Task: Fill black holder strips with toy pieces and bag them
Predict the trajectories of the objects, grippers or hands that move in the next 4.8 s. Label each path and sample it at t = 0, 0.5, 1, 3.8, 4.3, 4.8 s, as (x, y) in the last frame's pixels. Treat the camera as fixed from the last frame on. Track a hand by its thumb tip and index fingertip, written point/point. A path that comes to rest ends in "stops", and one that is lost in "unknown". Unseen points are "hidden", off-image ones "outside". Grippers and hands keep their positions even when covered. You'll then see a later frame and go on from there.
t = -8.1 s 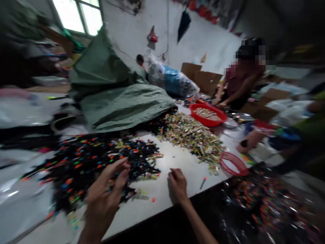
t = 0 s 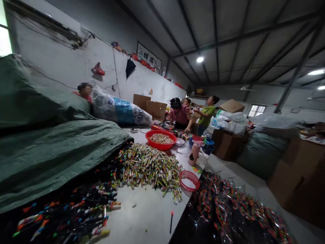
black toy gun with candy tube: hidden hidden hidden (96, 234) (93, 230) outside

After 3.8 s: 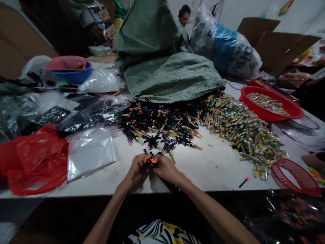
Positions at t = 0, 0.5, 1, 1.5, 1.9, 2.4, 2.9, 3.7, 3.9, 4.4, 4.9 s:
black perforated holder strip: (158, 174) (160, 171) (162, 168) (173, 179) (174, 177) (169, 174) (170, 176) (165, 181) (169, 183) stops
black toy gun with candy tube: (187, 142) (186, 139) (169, 150) (162, 168) hidden hidden hidden hidden hidden hidden hidden
black toy gun with candy tube: hidden hidden hidden (171, 143) (179, 144) (166, 144) hidden hidden hidden hidden hidden
black toy gun with candy tube: hidden hidden hidden hidden hidden hidden (168, 138) (164, 158) (156, 163) hidden hidden
right hand: (157, 166)/(153, 163) (186, 153)/(186, 152) (154, 168)/(155, 168) (176, 148)/(171, 146) (180, 148)/(179, 145) (159, 160)/(159, 151) (166, 156)/(161, 153) (155, 170)/(154, 171) (159, 167)/(158, 163) (159, 160)/(160, 157) (157, 156)/(156, 150)

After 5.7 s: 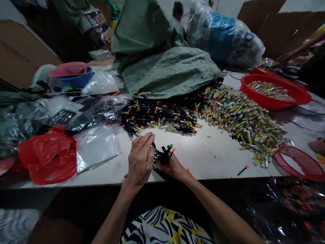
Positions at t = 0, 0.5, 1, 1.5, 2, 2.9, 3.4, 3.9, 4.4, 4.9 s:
black perforated holder strip: (158, 161) (167, 168) (165, 166) (165, 166) (163, 171) (165, 164) (164, 163) (165, 162) (163, 162) (163, 165)
black toy gun with candy tube: hidden (185, 127) (187, 138) (182, 140) hidden hidden hidden hidden hidden hidden
black toy gun with candy tube: hidden hidden hidden hidden (184, 131) (180, 140) hidden hidden hidden hidden
black toy gun with candy tube: hidden hidden hidden hidden hidden hidden hidden (183, 125) (178, 150) (157, 162)
right hand: (153, 170)/(154, 168) (188, 135)/(184, 134) (197, 143)/(193, 139) (170, 154)/(171, 152) (156, 159)/(155, 156) (160, 154)/(163, 152) (165, 140)/(164, 136) (188, 129)/(185, 130) (162, 161)/(164, 159) (159, 166)/(157, 164)

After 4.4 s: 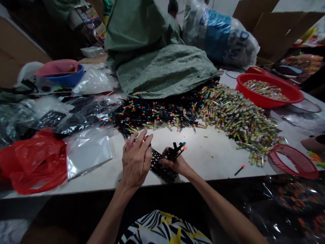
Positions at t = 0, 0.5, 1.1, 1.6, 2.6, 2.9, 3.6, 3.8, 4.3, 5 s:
black toy gun with candy tube: (175, 152) (153, 164) hidden hidden hidden hidden hidden hidden hidden hidden
black toy gun with candy tube: hidden hidden (183, 130) (185, 140) hidden hidden hidden hidden hidden hidden
black toy gun with candy tube: hidden hidden hidden (183, 129) (183, 129) (183, 129) (183, 129) (183, 130) (174, 145) (159, 156)
left hand: (147, 151)/(152, 138) (150, 152)/(151, 138) (151, 154)/(156, 142) (150, 154)/(156, 143) (150, 152)/(156, 140) (149, 154)/(156, 141) (150, 153)/(157, 139) (150, 151)/(156, 139) (149, 151)/(155, 140) (155, 154)/(156, 138)
right hand: (158, 164)/(161, 161) (156, 169)/(154, 166) (188, 139)/(188, 134) (196, 151)/(196, 149) (180, 122)/(182, 121) (183, 126)/(183, 125) (152, 155)/(152, 151) (177, 135)/(173, 132) (158, 162)/(161, 159) (168, 137)/(165, 135)

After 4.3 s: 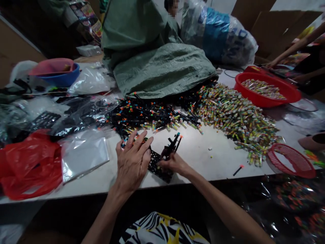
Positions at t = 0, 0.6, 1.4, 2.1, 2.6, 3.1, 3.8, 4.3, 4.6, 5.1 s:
black toy gun with candy tube: (172, 147) (155, 163) hidden hidden hidden hidden hidden hidden hidden hidden
black toy gun with candy tube: hidden (167, 125) (153, 154) hidden hidden hidden hidden hidden hidden hidden
black toy gun with candy tube: hidden hidden hidden hidden hidden (171, 122) (162, 158) hidden hidden hidden
black toy gun with candy tube: hidden hidden hidden hidden hidden hidden hidden (154, 135) (162, 138) hidden
left hand: (146, 153)/(153, 141) (153, 156)/(154, 140) (151, 159)/(154, 142) (148, 158)/(154, 144) (148, 158)/(155, 143) (150, 152)/(154, 140) (150, 155)/(153, 140) (153, 156)/(154, 139) (150, 157)/(153, 142) (151, 153)/(154, 140)
right hand: (156, 164)/(159, 160) (166, 138)/(164, 135) (150, 164)/(149, 162) (161, 156)/(163, 155) (149, 153)/(151, 151) (167, 135)/(166, 132) (151, 173)/(150, 171) (162, 135)/(159, 135) (155, 154)/(155, 151) (163, 150)/(162, 145)

